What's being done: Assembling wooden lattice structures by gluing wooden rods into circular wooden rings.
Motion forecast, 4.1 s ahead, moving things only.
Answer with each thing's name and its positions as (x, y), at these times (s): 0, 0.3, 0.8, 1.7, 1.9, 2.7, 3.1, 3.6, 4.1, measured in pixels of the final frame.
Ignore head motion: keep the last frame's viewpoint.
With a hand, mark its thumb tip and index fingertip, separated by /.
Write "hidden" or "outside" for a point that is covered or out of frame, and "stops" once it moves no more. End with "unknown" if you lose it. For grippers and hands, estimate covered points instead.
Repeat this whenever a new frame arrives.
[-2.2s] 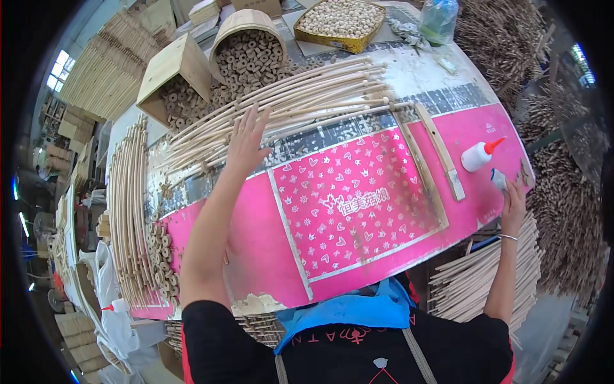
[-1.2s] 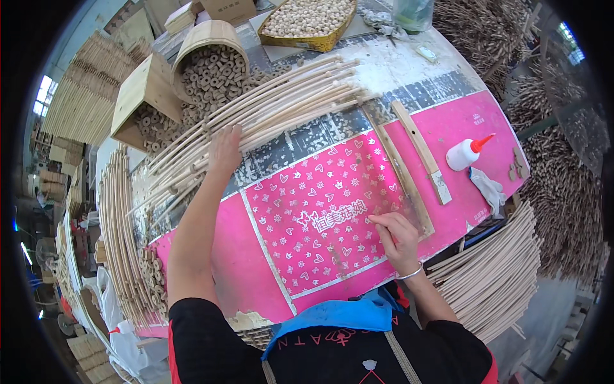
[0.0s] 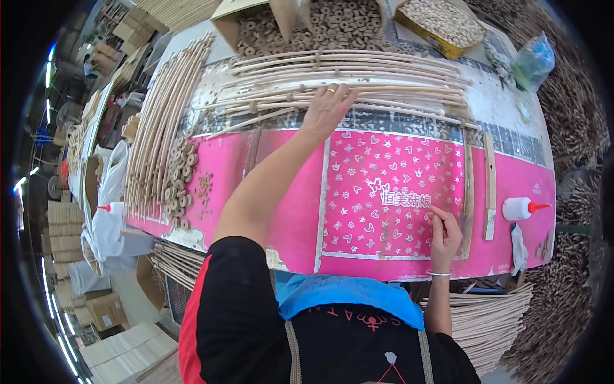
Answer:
wooden rod with two rings: (331, 95) (337, 93) (294, 96) (208, 302) (211, 297) hidden hidden hidden hidden
bunch of six ball-tipped rods: (336, 103) (336, 103) (336, 103) (336, 103) (336, 103) (336, 103) (339, 93) (341, 99) (363, 191)
left hand: (339, 104)/(357, 89) (345, 105)/(357, 95) (310, 103)/(314, 93) (206, 300)/(205, 298) (209, 295)/(207, 293) (173, 264)/(165, 261) (316, 117)/(328, 86) (311, 106)/(331, 89) (318, 207)/(338, 191)
right hand: (436, 216)/(433, 207) (435, 219)/(431, 210) (428, 213)/(425, 205) (341, 214)/(334, 208) (347, 220)/(340, 215) (390, 235)/(384, 227) (389, 246)/(386, 239) (377, 249)/(377, 241) (408, 239)/(411, 232)

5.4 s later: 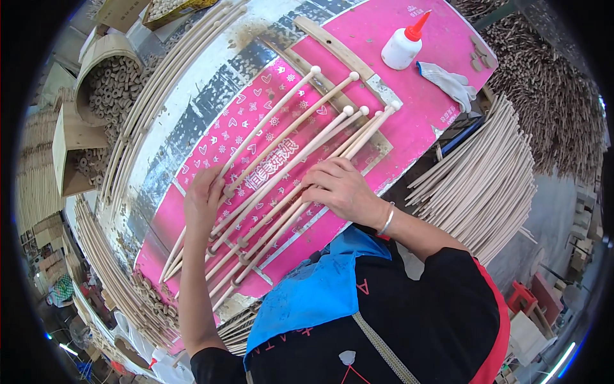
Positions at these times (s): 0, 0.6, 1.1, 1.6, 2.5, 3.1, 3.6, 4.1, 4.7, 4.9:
bunch of six ball-tipped rods: (269, 197) (280, 186) (276, 182) (275, 178) (272, 177) (267, 183) (256, 201) (259, 196) (263, 191) (259, 195)
bunch of ball-tipped wooden rods: (151, 96) (151, 96) (151, 96) (151, 96) (151, 96) (151, 96) (156, 104) (165, 111) (166, 107) (161, 115)
left hand: (221, 180)/(223, 165) (252, 195)/(252, 168) (267, 177)/(279, 152) (276, 200)/(281, 180) (221, 168)/(217, 148) (234, 180)/(232, 160) (159, 125)/(141, 98) (156, 125)/(147, 111) (155, 123)/(153, 108) (146, 128)/(146, 114)
right hand: (314, 197)/(310, 195) (316, 205)/(308, 204) (308, 200)/(303, 198) (311, 201)/(309, 199) (310, 200)/(305, 197) (337, 145)/(336, 141) (299, 161)/(283, 131) unknown

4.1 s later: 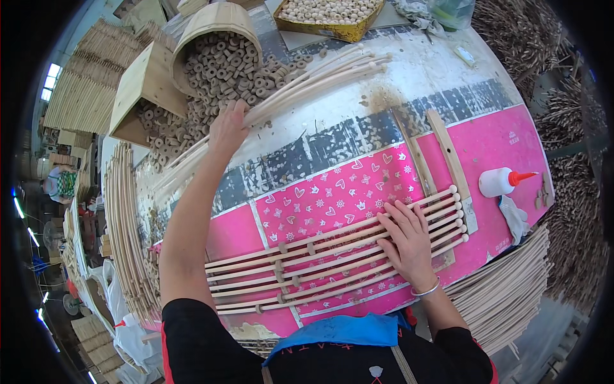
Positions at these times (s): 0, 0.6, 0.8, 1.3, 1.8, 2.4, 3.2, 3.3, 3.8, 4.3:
bunch of six ball-tipped rods: (333, 254) (337, 251) (332, 250) (326, 246) (325, 245) (328, 246) (341, 246) stops
bunch of ball-tipped wooden rods: (257, 115) (261, 114) (253, 121) (303, 187) (296, 212) (307, 195) (322, 196) (326, 195) (325, 191) (328, 187)
left hand: (246, 127)/(244, 108) (247, 125)/(252, 110) (237, 126)/(243, 112) (270, 209)/(277, 188) (260, 229)/(273, 204) (267, 214)/(275, 197) (276, 200)/(283, 191) (276, 200)/(283, 191) (276, 194)/(288, 175) (274, 177)/(287, 165)

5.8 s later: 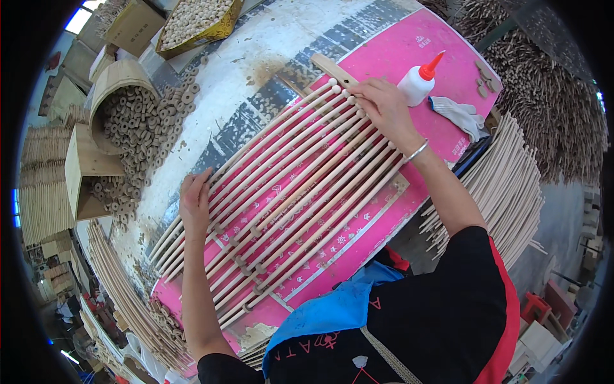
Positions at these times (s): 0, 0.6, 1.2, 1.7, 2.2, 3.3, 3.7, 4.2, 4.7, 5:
white glue bottle with red nozzle: (417, 84) (417, 84) (417, 84) (417, 84) (417, 84) (390, 76) (351, 81) (346, 81) (346, 85) (347, 88)
left hand: (204, 185)/(208, 169) (205, 184)/(209, 173) (199, 184)/(202, 171) (206, 186)/(205, 171) (213, 186)/(206, 167) (253, 159)/(237, 139) (255, 158)/(239, 139) unknown
right hand: (357, 98)/(353, 92) (353, 79)/(349, 77) (348, 103)/(347, 101) (388, 110)/(384, 102) (330, 195)/(319, 155) (390, 99)/(398, 65) (361, 89)/(362, 63) (356, 85)/(356, 65) (355, 90)/(356, 71) (356, 93)/(357, 74)

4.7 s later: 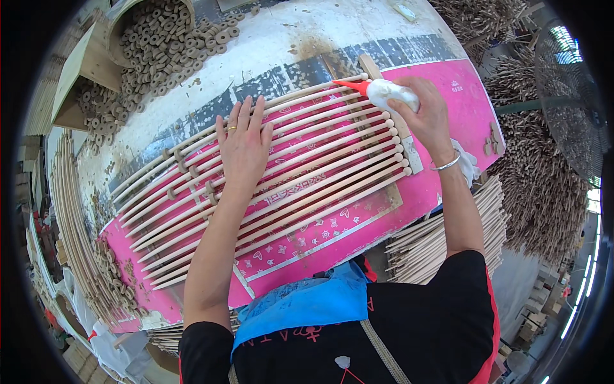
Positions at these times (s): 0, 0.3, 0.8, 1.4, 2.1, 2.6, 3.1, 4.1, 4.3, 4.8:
white glue bottle with red nozzle: (388, 94) (387, 97) (390, 107) (396, 120) (402, 136) (404, 147) (407, 156) (412, 177) (417, 181) (414, 189)
right hand: (391, 101)/(399, 86) (391, 105)/(398, 89) (393, 113)/(402, 95) (397, 126)/(407, 111) (402, 141)/(412, 127) (404, 151)/(414, 136) (407, 159)/(416, 144) (412, 179)/(423, 163) (416, 184)/(426, 168) (414, 191)/(424, 175)

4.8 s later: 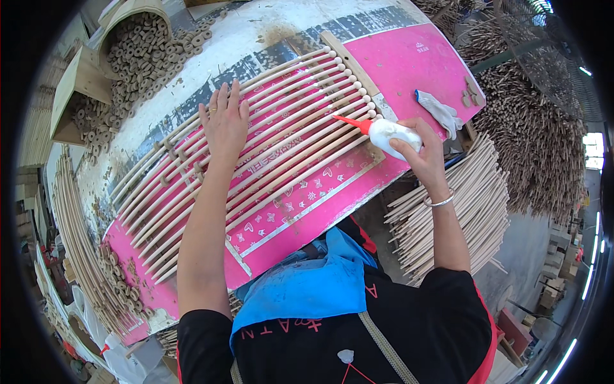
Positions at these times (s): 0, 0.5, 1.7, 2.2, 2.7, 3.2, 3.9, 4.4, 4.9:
white glue bottle with red nozzle: (390, 135) (395, 145) (403, 163) (409, 170) (437, 112) (407, 62) (400, 68) stops
ball-tipped wooden rod with one ring: (216, 102) (216, 102) (216, 102) (216, 102) (216, 102) (209, 106) (189, 98) (191, 192) (207, 209)
right hand: (394, 142)/(402, 127) (397, 152)/(406, 137) (403, 167)/(412, 154) (409, 176)/(418, 161) (430, 117)/(430, 105) (395, 68)/(408, 55) (336, 115)/(331, 100) (271, 112)/(259, 121) (215, 184)/(206, 187)

